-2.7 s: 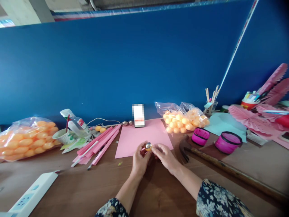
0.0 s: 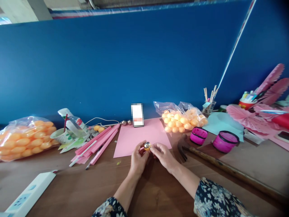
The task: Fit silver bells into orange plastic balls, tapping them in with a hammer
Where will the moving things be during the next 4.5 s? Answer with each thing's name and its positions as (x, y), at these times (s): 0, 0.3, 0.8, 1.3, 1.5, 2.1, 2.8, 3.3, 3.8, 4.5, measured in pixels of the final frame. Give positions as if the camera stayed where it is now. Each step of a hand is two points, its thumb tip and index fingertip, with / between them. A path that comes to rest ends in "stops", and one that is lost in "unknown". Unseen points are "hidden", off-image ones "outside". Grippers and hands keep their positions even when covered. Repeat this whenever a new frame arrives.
left hand: (150, 151)/(146, 141) (150, 151)/(146, 141) (150, 151)/(146, 141) (150, 151)/(146, 141) (150, 151)/(146, 141) (150, 151)/(146, 141) (150, 151)/(146, 141) (151, 151)/(146, 142) (151, 151)/(147, 141) (146, 146)/(145, 141)
right hand: (152, 147)/(151, 151) (152, 148)/(152, 151) (152, 147)/(151, 150) (151, 148)/(151, 151) (151, 148)/(151, 151) (151, 148)/(151, 151) (151, 148)/(151, 151) (151, 148)/(151, 151) (151, 146)/(151, 149) (162, 139)/(161, 138)

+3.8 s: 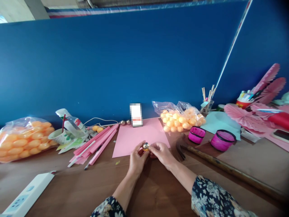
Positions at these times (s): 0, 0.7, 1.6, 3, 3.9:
left hand: (150, 151)/(146, 141) (145, 145)/(143, 140) (147, 147)/(144, 139) (144, 146)/(145, 140) (147, 147)/(143, 138)
right hand: (150, 146)/(150, 149) (160, 139)/(159, 138) (156, 144)/(155, 145) (155, 143)/(152, 143) (152, 145)/(151, 147)

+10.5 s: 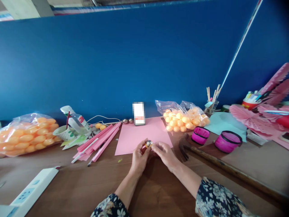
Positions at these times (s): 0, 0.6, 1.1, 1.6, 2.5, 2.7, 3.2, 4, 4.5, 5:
right hand: (153, 146)/(152, 149) (153, 146)/(152, 149) (153, 145)/(152, 149) (152, 146)/(152, 149) (154, 145)/(153, 144) (154, 145)/(153, 144) (153, 146)/(152, 144) (153, 147)/(152, 144) (163, 149)/(161, 144) (204, 160)/(200, 151)

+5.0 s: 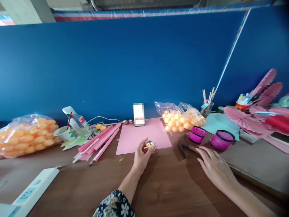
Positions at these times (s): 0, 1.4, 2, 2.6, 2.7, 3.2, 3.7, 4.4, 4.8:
claw hammer with wooden handle: (212, 159) (181, 168) (178, 166) (180, 164) (180, 166) (180, 165) (180, 165) (179, 167) (180, 168)
left hand: (153, 147)/(148, 138) (156, 150)/(152, 142) (157, 151)/(153, 142) (154, 147)/(150, 138) (155, 148)/(151, 139) (156, 150)/(151, 139) (156, 151)/(153, 142) stops
right hand: (201, 157)/(197, 149) (172, 161)/(175, 166) (172, 161)/(176, 167) (174, 159)/(175, 164) (174, 160)/(176, 165) (173, 161)/(175, 166) (173, 161)/(176, 167) (173, 164)/(176, 169) (173, 165)/(177, 171)

